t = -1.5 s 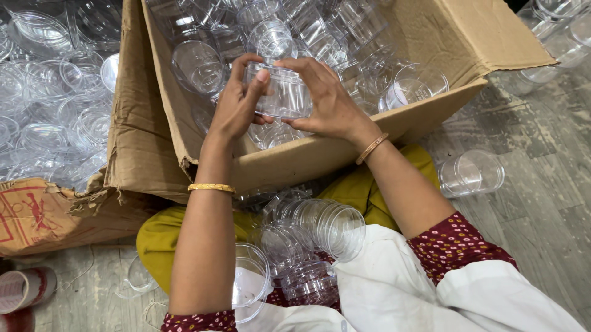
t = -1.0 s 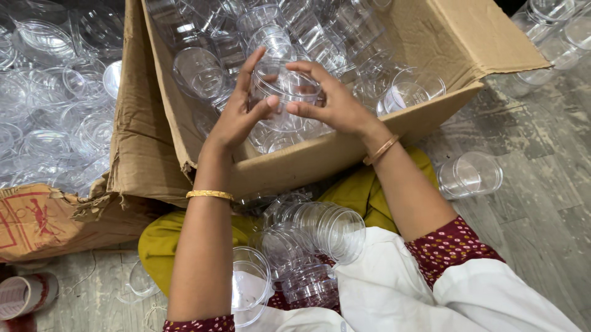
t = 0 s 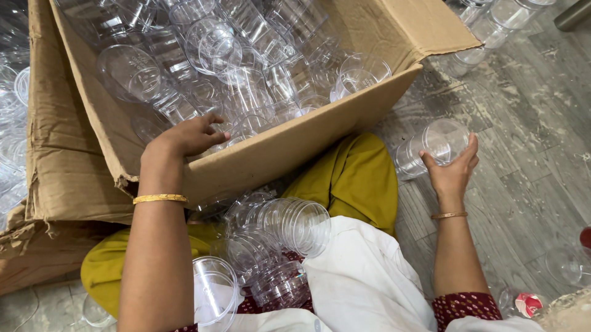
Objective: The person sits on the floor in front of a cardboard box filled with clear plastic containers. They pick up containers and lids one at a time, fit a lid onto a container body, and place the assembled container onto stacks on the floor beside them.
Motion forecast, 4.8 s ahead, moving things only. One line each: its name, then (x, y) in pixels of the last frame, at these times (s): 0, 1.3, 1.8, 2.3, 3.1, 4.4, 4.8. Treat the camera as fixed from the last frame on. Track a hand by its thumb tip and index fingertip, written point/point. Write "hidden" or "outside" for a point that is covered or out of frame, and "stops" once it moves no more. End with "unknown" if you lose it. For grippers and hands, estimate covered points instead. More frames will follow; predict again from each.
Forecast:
clear plastic container body: (360, 78) (210, 63) (193, 80) (193, 82) (191, 92) (200, 89) (209, 85)
clear round plastic lid: hidden hidden (238, 246) (241, 154) (223, 77) (216, 87) (227, 83)
left hand: (227, 137)/(221, 121) (201, 86)/(166, 45) (198, 81)/(156, 37) (159, 64)/(159, 34) (169, 69)/(160, 58) (198, 83)/(181, 52) (192, 82)/(178, 38)
right hand: (421, 156)/(474, 135) (236, 71)/(236, 50) (241, 262)/(224, 229) (258, 144)/(238, 124) (221, 111)/(222, 31) (214, 116)/(212, 45) (222, 91)/(224, 41)

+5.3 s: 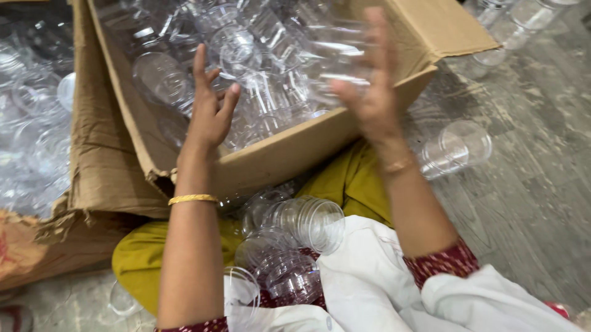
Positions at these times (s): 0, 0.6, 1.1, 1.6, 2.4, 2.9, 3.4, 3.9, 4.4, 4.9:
clear plastic container body: (338, 63) (480, 131) (477, 131) (486, 134) stops
clear round plastic lid: (364, 63) (489, 125) (485, 125) (492, 132) stops
clear plastic container body: hidden hidden hidden hidden (257, 69) (244, 72) (253, 77) (254, 78) (223, 71) (197, 76)
left hand: (236, 86)/(201, 46) (243, 90)/(213, 45) (243, 92)/(224, 55) (244, 95)/(237, 70) (255, 99)/(215, 60) (254, 87)/(216, 52) (259, 88)/(227, 54) (261, 89)/(229, 56) (224, 81)/(166, 47) (203, 79)/(155, 47)
right hand: (334, 93)/(376, 27) (458, 136)/(506, 107) (452, 135)/(497, 107) (380, 83)/(384, 64) (286, 55)/(282, 59) (265, 40)/(272, 70) (278, 33)/(284, 70) (282, 33)/(289, 69) (260, 50)/(258, 67) (258, 100)/(260, 95)

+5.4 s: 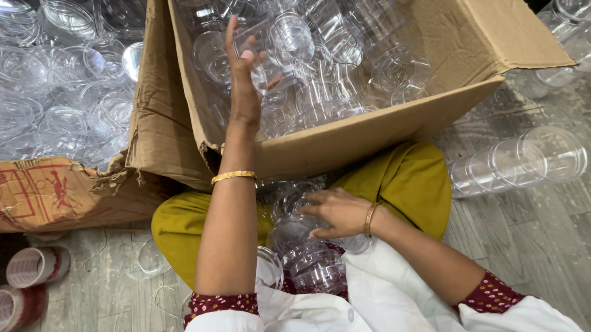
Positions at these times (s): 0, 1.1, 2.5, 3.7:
clear plastic container body: (262, 53) (276, 64) (283, 81) (286, 74)
clear round plastic lid: (297, 231) (304, 67) (307, 81) (310, 73)
left hand: (248, 57)/(231, 19) (251, 54)/(253, 27) (268, 60)/(276, 48) (285, 74)/(273, 41)
right hand: (314, 236)/(300, 209) (299, 81)/(314, 57) (295, 105)/(310, 39) (305, 99)/(313, 29)

